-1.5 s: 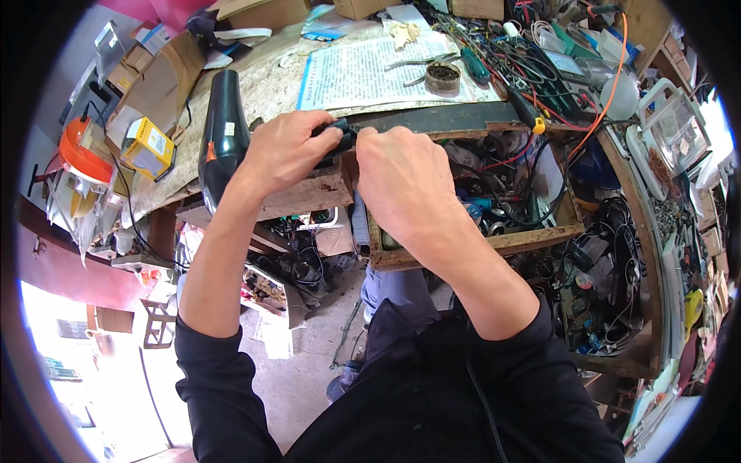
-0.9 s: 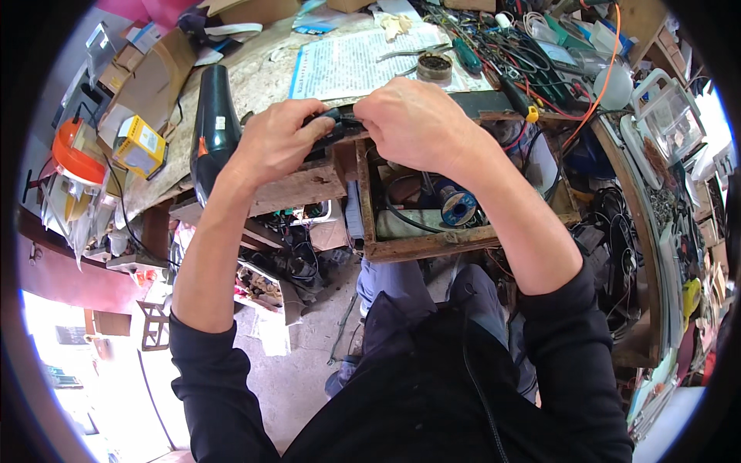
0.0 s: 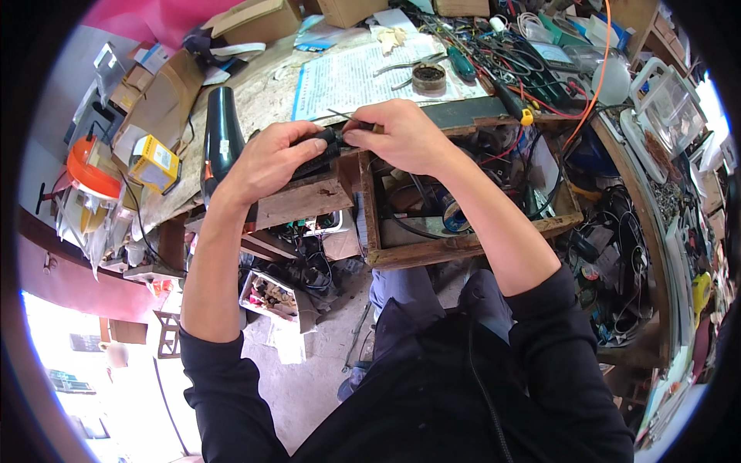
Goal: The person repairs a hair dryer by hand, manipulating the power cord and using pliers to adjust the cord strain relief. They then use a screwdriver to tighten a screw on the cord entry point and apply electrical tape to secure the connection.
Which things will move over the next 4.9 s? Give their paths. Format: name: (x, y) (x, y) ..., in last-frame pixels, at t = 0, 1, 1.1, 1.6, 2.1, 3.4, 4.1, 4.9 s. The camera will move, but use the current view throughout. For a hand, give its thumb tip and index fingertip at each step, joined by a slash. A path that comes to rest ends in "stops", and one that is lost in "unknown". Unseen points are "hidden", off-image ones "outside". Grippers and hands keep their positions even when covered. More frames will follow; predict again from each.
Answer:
black hair dryer with cord: (229, 157) (224, 178) (226, 177) (227, 178) (224, 182) (226, 186) (234, 203) (295, 267)
small yellow and black screwdriver: (361, 123) (357, 130) (356, 129) (335, 120) (345, 103) hidden (349, 113) (399, 179)
left hand: (318, 147)/(321, 141) (309, 140)/(310, 134) (311, 141)/(311, 132) (316, 143)/(316, 131) (314, 144)/(314, 130) (322, 153)/(322, 133) (321, 147)/(322, 135) (336, 225)/(336, 203)
right hand: (351, 140)/(351, 131) (346, 147)/(341, 132) (347, 142)/(344, 132) (347, 136)/(344, 128) (338, 140)/(339, 130) (348, 144)/(344, 133) (345, 144)/(346, 121) (387, 204)/(389, 199)

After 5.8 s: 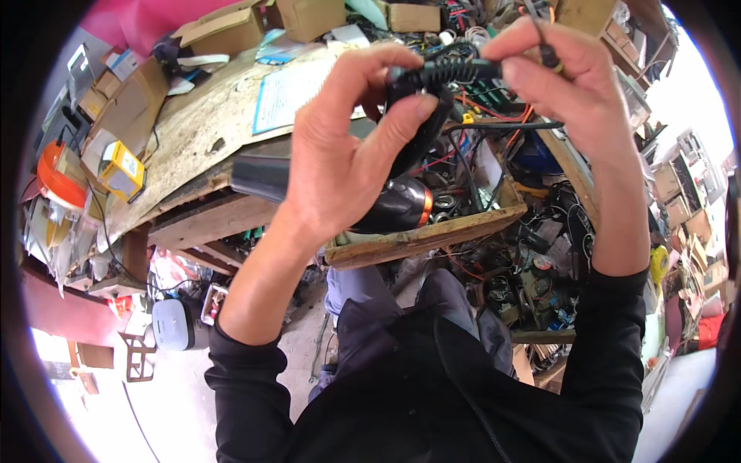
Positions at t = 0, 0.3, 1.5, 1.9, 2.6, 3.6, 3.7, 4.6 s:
black hair dryer with cord: (382, 194) (404, 189) (398, 202) (403, 199) (383, 196) (397, 192) (399, 191) (391, 195)
small yellow and black screwdriver: (545, 49) (521, 120) (449, 109) (442, 112) (433, 112) (446, 112) (447, 111) (467, 105)
left hand: (428, 108)/(410, 62) (442, 153)/(429, 125) (422, 169)/(408, 133) (433, 170)/(410, 132) (432, 150)/(418, 135) (437, 150)/(422, 133) (448, 157)/(427, 135) (431, 151)/(423, 135)
right hand: (501, 67)/(487, 56) (495, 129)/(486, 120) (435, 149)/(447, 146) (452, 152)/(463, 136) (441, 139)/(456, 119) (457, 140)/(466, 123) (461, 136)/(466, 120) (449, 138)/(457, 135)

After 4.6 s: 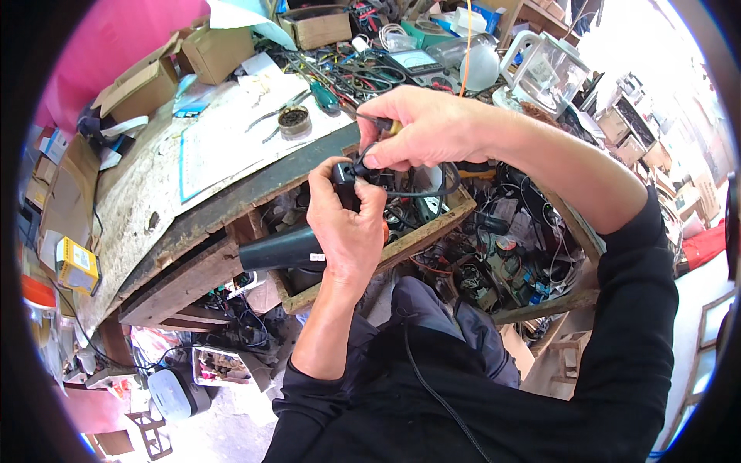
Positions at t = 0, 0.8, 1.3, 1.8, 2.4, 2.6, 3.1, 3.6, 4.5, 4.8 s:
black hair dryer with cord: (326, 238) (335, 233) (343, 235) (340, 237) (340, 234) (342, 234) (338, 238) (334, 236) stops
small yellow and black screwdriver: (384, 123) (394, 157) (364, 142) (346, 137) (421, 127) (396, 101) hidden hidden (353, 85) (353, 85)
steel needle-nose pliers: (279, 113) (279, 113) (279, 113) (279, 113) (279, 113) (279, 113) (279, 113) (261, 95) (442, 279) (410, 328)
left hand: (357, 179)/(346, 163) (380, 183)/(360, 161) (351, 170)/(357, 163) (334, 173)/(338, 165) (341, 179)/(333, 176) (344, 182)/(343, 172) (348, 178)/(347, 173) (343, 181)/(341, 177) (322, 151)/(320, 149) (322, 155)/(321, 149)
right hand: (371, 165)/(380, 158) (399, 170)/(391, 161) (377, 163)/(377, 145) (355, 163)/(357, 142) (367, 103)/(364, 127) (385, 112)/(387, 106) (315, 83)/(304, 80) (283, 81)/(288, 70) (435, 287)/(399, 254) (410, 338)/(388, 339)

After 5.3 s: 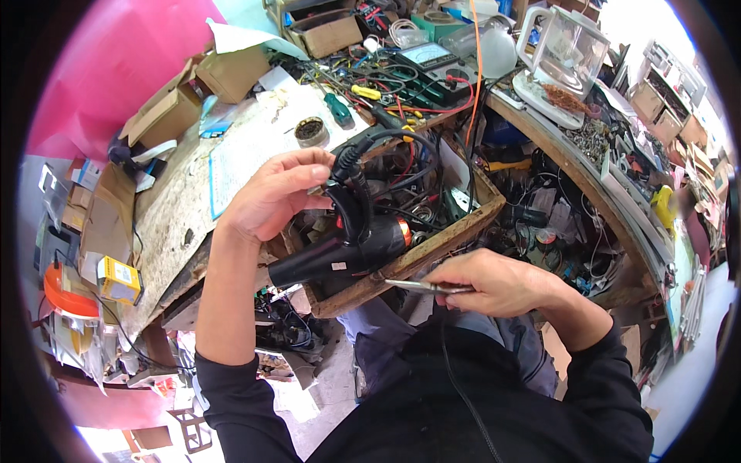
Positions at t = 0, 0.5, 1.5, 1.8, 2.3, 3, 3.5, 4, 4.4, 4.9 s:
steel needle-nose pliers: (431, 287) (409, 270) (399, 232) (398, 231) (397, 221) (410, 211) (418, 202) (411, 201) (406, 207) (403, 207)
left hand: (326, 169)/(335, 162) (334, 168)/(339, 172) (340, 167)/(345, 174) (341, 166)/(346, 172) (341, 165)/(353, 168) (349, 170)/(357, 167) (358, 187)/(371, 156) (352, 190)/(361, 149) (343, 187)/(354, 148) (344, 184)/(354, 148)
right hand: (451, 299)/(419, 286) (431, 288)/(399, 252) (414, 261)/(414, 256) (405, 253)/(404, 254) (400, 260)/(413, 254) (423, 244)/(437, 239) (440, 225)/(440, 213) (430, 225)/(435, 219) (434, 243)/(439, 234) (423, 240)/(434, 236)

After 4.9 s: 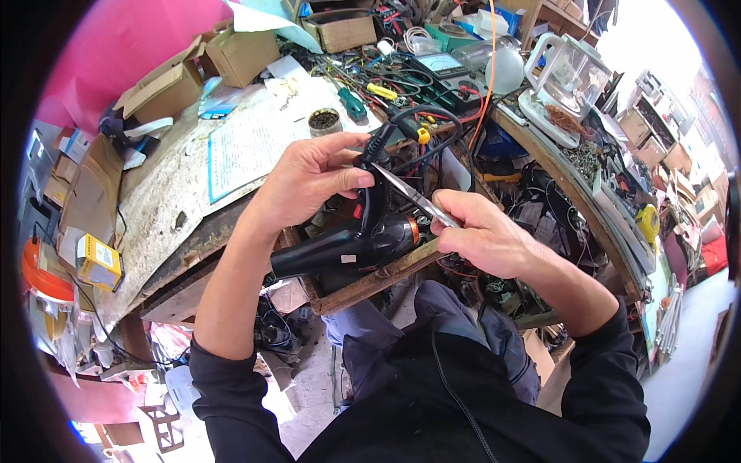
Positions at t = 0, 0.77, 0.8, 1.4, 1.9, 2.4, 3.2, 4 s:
black hair dryer with cord: (364, 237) (372, 232) (372, 232) (382, 237) (393, 235) (400, 239) (398, 236) (394, 237)
steel needle-nose pliers: (424, 204) (459, 212) (460, 213) (481, 225) (494, 223) (512, 227) (507, 213) (489, 200)
left hand: (365, 177)/(376, 142) (417, 187)/(423, 153) (418, 187)/(423, 153) (444, 193)/(446, 158) (449, 203)/(454, 170) (455, 211)/(457, 186) (449, 211)/(444, 166) (433, 181)/(427, 155)
right hand: (440, 237)/(450, 234) (469, 254)/(466, 250) (468, 252)/(464, 249) (489, 254)/(482, 248) (501, 256)/(504, 260) (525, 255)/(536, 258) (529, 235)/(535, 236) (509, 224)/(517, 222)

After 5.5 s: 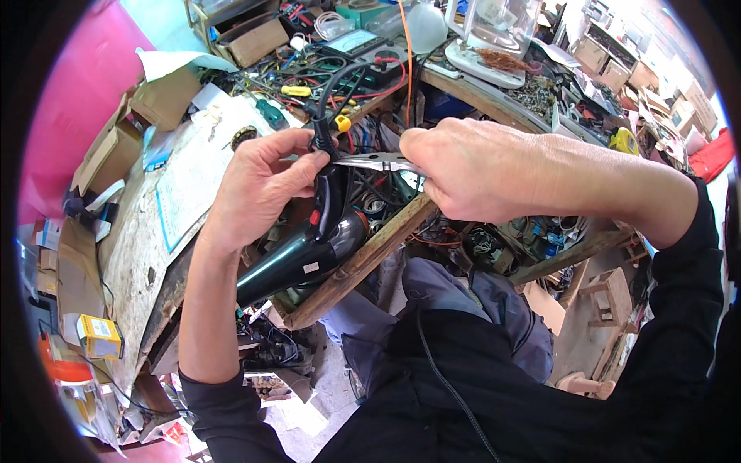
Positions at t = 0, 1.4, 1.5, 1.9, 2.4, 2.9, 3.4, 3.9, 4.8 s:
black hair dryer with cord: (321, 242) (302, 245) stops
steel needle-nose pliers: (396, 163) (347, 185) (348, 190) (337, 186) (339, 144) (330, 133) (316, 138) stops
left hand: (323, 155)/(329, 143) (262, 170)/(272, 152) (264, 170)/(274, 151) (261, 170)/(273, 153) (263, 171)/(275, 152) (261, 171)/(275, 154) (258, 177)/(271, 156) (256, 174)/(274, 158) (287, 183)/(281, 163)
right hand: (438, 181)/(438, 170) (376, 209)/(395, 204) (369, 217)/(390, 214) (363, 209)/(374, 199) (378, 154)/(383, 141) (367, 133)/(362, 120) (354, 122)/(349, 111) (375, 140)/(369, 132) (374, 133)/(359, 123)

